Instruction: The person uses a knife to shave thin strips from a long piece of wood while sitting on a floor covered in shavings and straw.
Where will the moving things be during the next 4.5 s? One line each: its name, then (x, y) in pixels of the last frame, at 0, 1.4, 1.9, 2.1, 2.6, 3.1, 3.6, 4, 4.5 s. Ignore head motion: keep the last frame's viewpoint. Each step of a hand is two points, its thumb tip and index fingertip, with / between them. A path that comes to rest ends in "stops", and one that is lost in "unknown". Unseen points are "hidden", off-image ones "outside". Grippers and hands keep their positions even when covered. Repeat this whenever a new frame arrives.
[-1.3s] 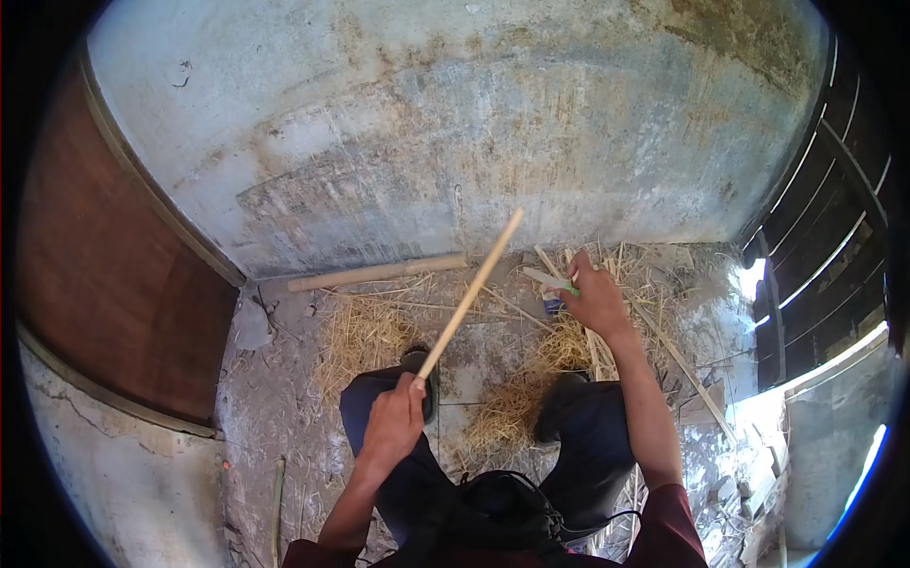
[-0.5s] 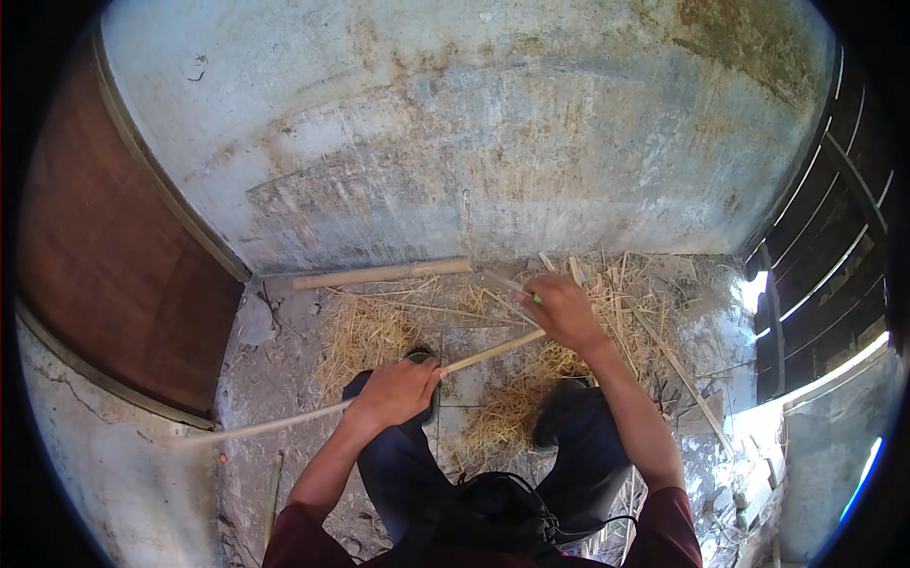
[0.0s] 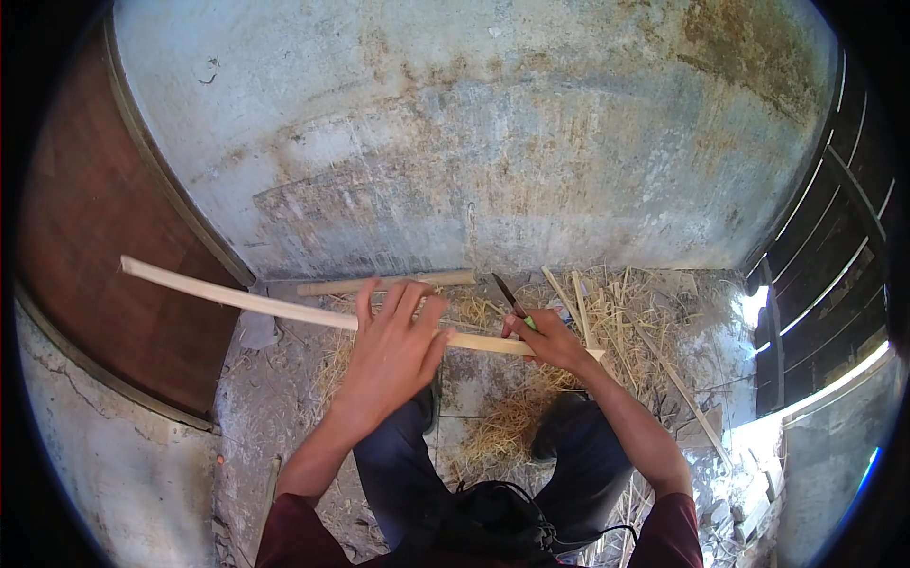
long wide bamboo strip: (348, 322) (340, 188) (443, 175) (476, 210) (530, 276) (508, 290) (507, 292) (502, 290) (486, 281)
green-handled knife: (523, 315) (578, 280) (579, 280) (578, 289) (523, 316) (507, 328) (514, 324) (522, 319) (530, 315)
left hand: (450, 326)/(440, 315) (411, 281)/(431, 293) (425, 265)/(444, 285) (441, 295)/(451, 321) (494, 342)/(482, 369) (480, 341)/(476, 367) (478, 346)/(471, 366) (473, 347)/(470, 363) (459, 343)/(454, 361)
right hand: (508, 319)/(508, 337) (559, 276)/(563, 270) (570, 284)/(563, 272) (569, 287)/(563, 282) (520, 330)/(537, 314) (506, 340)/(523, 326) (513, 336)/(528, 320) (522, 333)/(535, 317) (535, 328)/(547, 311)

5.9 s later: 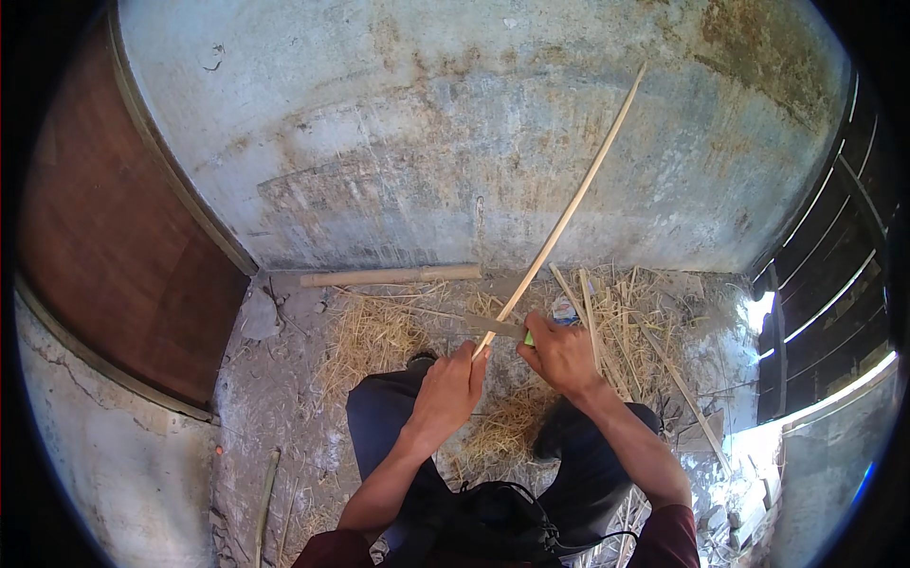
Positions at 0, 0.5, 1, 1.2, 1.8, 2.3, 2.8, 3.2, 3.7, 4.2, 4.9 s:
long wide bamboo strip: (512, 302) (519, 310) (521, 308) (523, 306) (526, 300) (520, 311) (513, 316) (515, 315) (507, 316) (506, 320) (497, 344)
green-handled knife: (519, 334) (516, 338) (519, 341) (518, 342) (524, 329) (524, 331) (515, 334) (551, 312) (519, 335) (527, 317) (560, 285)
left hand: (483, 355)/(474, 362) (496, 361)/(475, 369) (505, 362)/(488, 365) (504, 362)/(486, 362) (506, 363)/(488, 366) (497, 374)/(483, 387) (494, 370)/(487, 378) (492, 372)/(484, 377) (482, 374)/(472, 394) (484, 371)/(477, 382) (465, 406)/(461, 407)
right hand: (519, 345)/(535, 333) (515, 347)/(530, 329) (525, 343)/(523, 330) (528, 341)/(524, 329) (542, 322)/(540, 316) (537, 334)/(532, 327) (529, 338)/(525, 327) (554, 313)/(553, 307) (531, 338)/(527, 330) (538, 319)/(535, 314) (569, 293)/(565, 283)

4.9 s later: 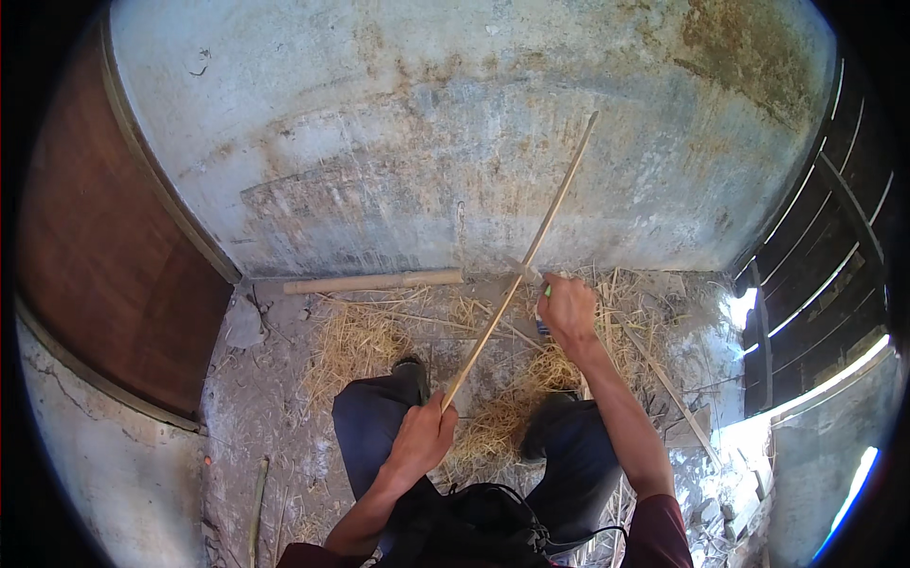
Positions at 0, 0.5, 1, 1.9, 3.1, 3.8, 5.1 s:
long wide bamboo strip: (481, 345) (471, 351) (475, 351) (464, 311) (477, 318) (478, 359) (456, 412)
green-handled knife: (542, 285) (535, 286) (585, 279) (491, 333) (530, 301) (568, 264) (609, 223)
left hand: (451, 407)/(447, 408) (441, 418)/(434, 418) (439, 430)/(433, 442) (438, 365)/(434, 398) (446, 392)/(435, 398) (433, 435)/(421, 441) (393, 489)/(389, 484)
right hand: (551, 293)/(546, 284) (545, 293)/(544, 284) (576, 277)/(578, 268) (486, 346)/(500, 331) (518, 305)/(530, 305) (555, 272)/(566, 278) (605, 219)/(617, 232)

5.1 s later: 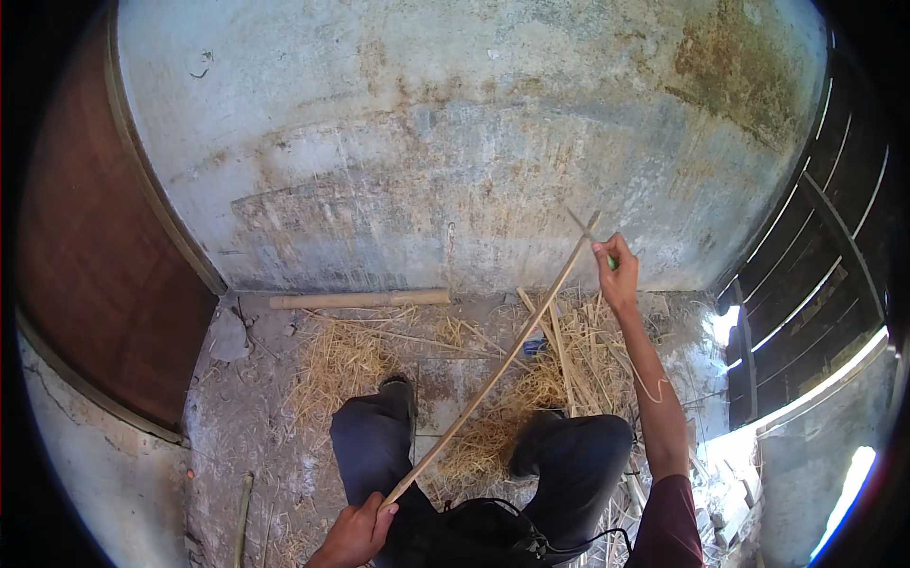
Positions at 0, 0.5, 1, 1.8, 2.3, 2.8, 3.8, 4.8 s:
long wide bamboo strip: (452, 430) (456, 437) (448, 414) (458, 425) (447, 425) (417, 376) (401, 367) (382, 341)
green-handled knife: (600, 247) (607, 251) (606, 284) (605, 277) (616, 287) (597, 282) (627, 392) (589, 494)
narrow bamboo strip: (567, 385) (567, 385) (567, 385) (567, 385) (567, 385) (567, 385) (567, 385) (579, 415)
left hand: (392, 506)/(385, 502) (398, 504)/(390, 499) (387, 485)/(383, 507) (400, 496)/(403, 486) (410, 448)/(419, 465) (398, 401)/(411, 417) (374, 419)/(388, 432) (353, 414)/(370, 429)
right hand: (596, 243)/(608, 255) (617, 245)/(618, 263) (606, 261)/(587, 266) (579, 270)/(585, 276) (608, 267)/(600, 267) (590, 272)/(574, 265) (615, 393)/(609, 402) (580, 498)/(582, 496)

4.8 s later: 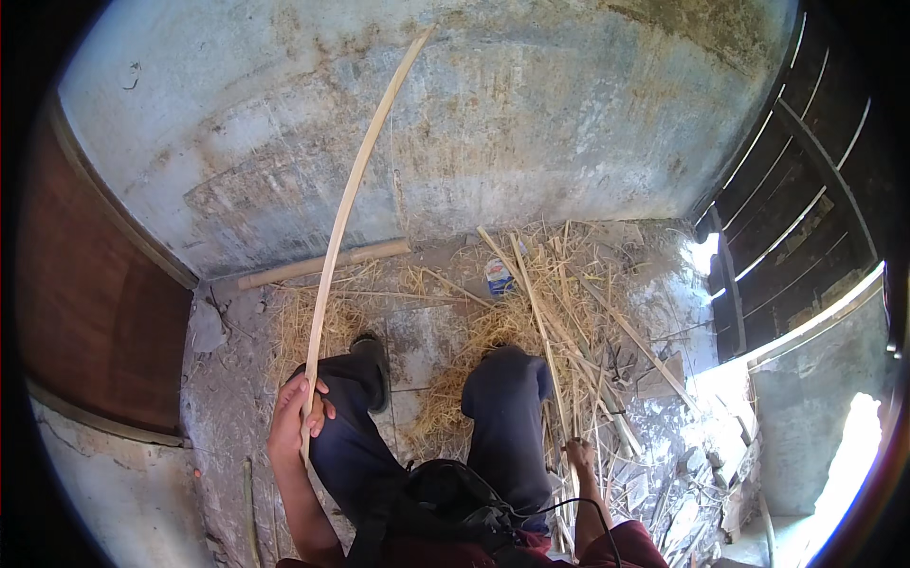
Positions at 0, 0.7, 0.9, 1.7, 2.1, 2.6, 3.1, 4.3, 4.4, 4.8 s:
green-handled knife: (577, 437) (626, 434) (629, 435) (645, 417) (665, 374) (656, 395) hidden hidden hidden hidden
narrow bamboo strip: (549, 355) (588, 351) (609, 342) (622, 351) (664, 316) (633, 351) stops
right hand: (568, 442)/(571, 440) (615, 434)/(613, 434) (623, 435)/(621, 432) (632, 415)/(631, 414) (655, 362)/(653, 360) (646, 391)/(646, 392) (555, 449)/(565, 440) (574, 448)/(577, 453) (583, 447)/(586, 454) (576, 448)/(579, 446)

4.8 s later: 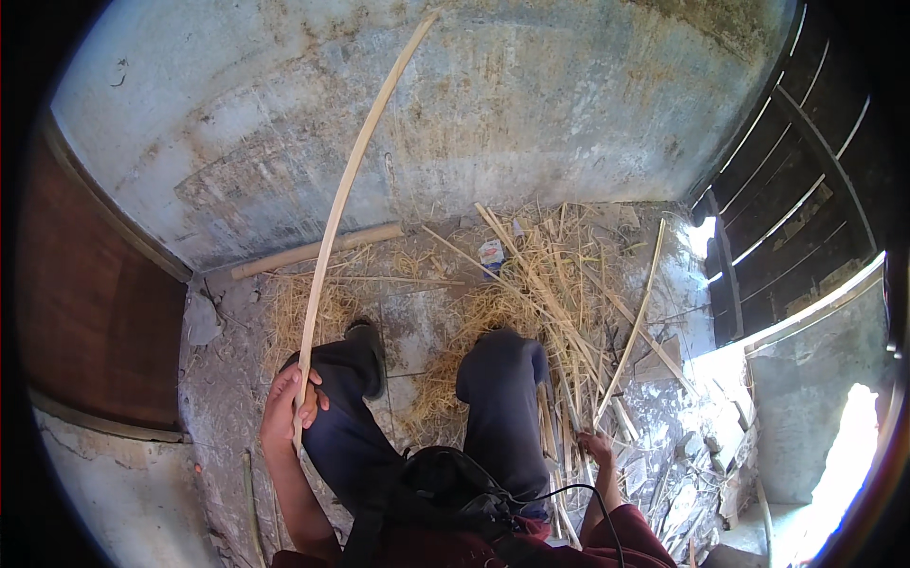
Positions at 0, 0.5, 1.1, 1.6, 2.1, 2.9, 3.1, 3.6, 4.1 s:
long wide bamboo strip: (317, 281) (320, 287) (373, 351) (397, 356) (397, 350) (394, 365) (388, 378) (376, 388) (361, 390)
green-handled knife: hidden hidden (603, 303) (492, 266) (448, 291) (476, 270) (473, 268) (505, 258) (499, 255)
left hand: (288, 375)/(306, 389) (295, 371)/(315, 386) (355, 381)/(361, 392) (369, 402)/(367, 401) (411, 353)/(399, 324) (410, 344)/(391, 316) (444, 314)/(435, 310) (418, 332)/(415, 337) (400, 346)/(391, 334)
right hand: (570, 431)/(573, 429) (569, 432)/(586, 420) (585, 306)/(585, 292) (452, 281)/(450, 274) (427, 306)/(429, 306) (441, 280)/(448, 287) (449, 281)/(453, 283) (477, 258)/(489, 232) (484, 252)/(470, 251)

